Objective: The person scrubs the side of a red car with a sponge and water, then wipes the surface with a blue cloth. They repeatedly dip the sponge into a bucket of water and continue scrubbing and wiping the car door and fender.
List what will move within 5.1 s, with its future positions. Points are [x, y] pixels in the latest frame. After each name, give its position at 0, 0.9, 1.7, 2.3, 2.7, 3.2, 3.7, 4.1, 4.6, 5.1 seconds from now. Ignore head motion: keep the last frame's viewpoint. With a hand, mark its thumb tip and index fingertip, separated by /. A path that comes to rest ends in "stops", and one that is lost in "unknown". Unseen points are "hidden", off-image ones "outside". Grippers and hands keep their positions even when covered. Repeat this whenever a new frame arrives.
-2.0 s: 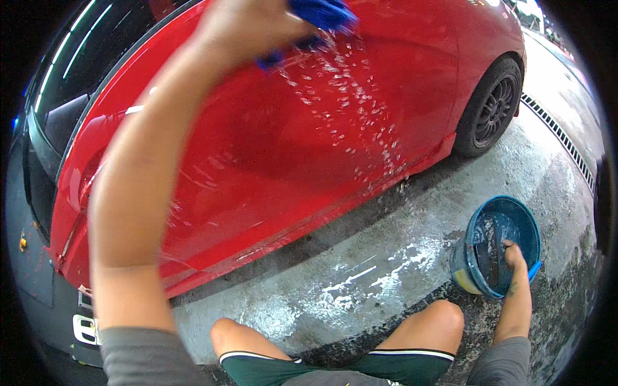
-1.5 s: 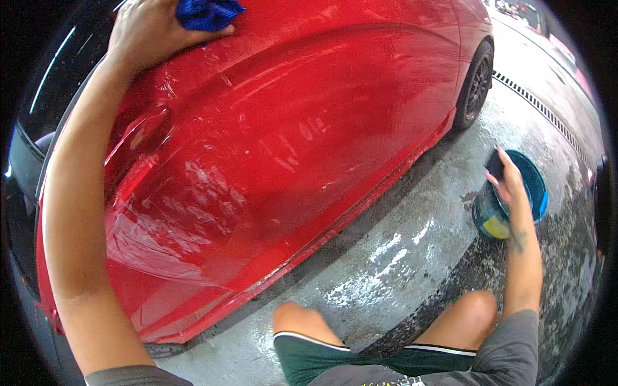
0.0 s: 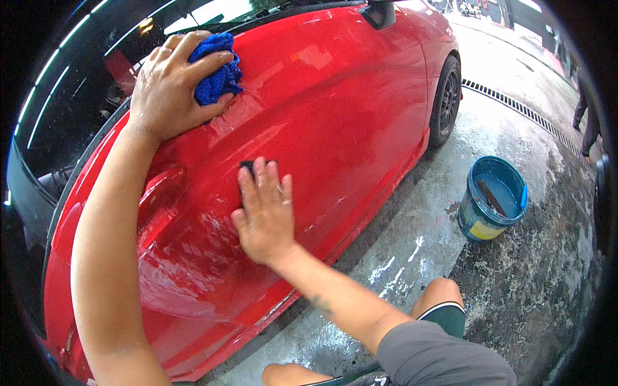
blue cloth: [216, 69] [213, 71] [206, 67] [207, 69] [198, 73] [212, 69] [220, 64] [215, 66] [208, 67] [214, 66]
flat black sponge pad: [250, 172] [248, 181] hidden hidden hidden [201, 212] [207, 208] hidden hidden hidden
left hand: [213, 90]/[224, 52] [211, 92]/[219, 54] [204, 93]/[218, 53] [203, 93]/[216, 54] [197, 96]/[210, 55] [215, 89]/[224, 52] [223, 84]/[229, 48] [213, 86]/[221, 49] stops
right hand: [238, 202]/[253, 160] [230, 210]/[243, 166] [344, 94]/[361, 80] [364, 86]/[379, 76] [350, 99]/[366, 81] [204, 250]/[198, 208] [204, 249]/[200, 204] [282, 148]/[302, 116] [309, 124]/[329, 100] [308, 127]/[327, 97]

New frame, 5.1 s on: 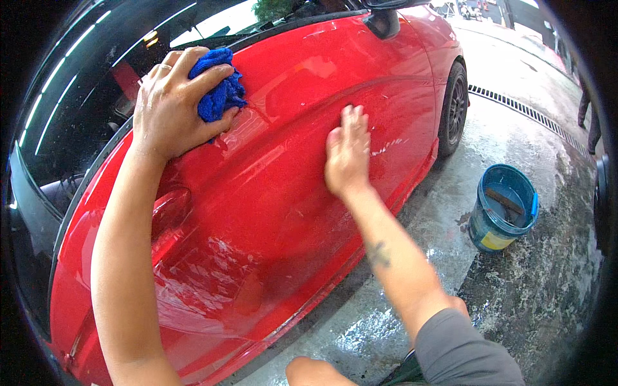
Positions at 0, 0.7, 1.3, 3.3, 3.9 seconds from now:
blue cloth: [219, 85] [208, 89] [203, 96] hidden [219, 87]
left hand: [223, 108]/[228, 70] [204, 111]/[216, 70] [198, 116]/[211, 75] unknown
right hand: [318, 145]/[337, 114] [364, 116]/[374, 100] [364, 104]/[380, 91] [348, 165]/[370, 148] [299, 195]/[319, 169]

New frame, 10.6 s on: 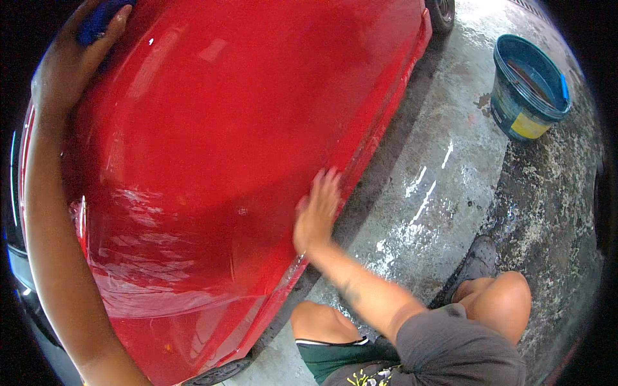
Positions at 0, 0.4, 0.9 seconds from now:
right hand: [320, 166]/[338, 143] [380, 83]/[385, 72] [312, 223]/[337, 205]

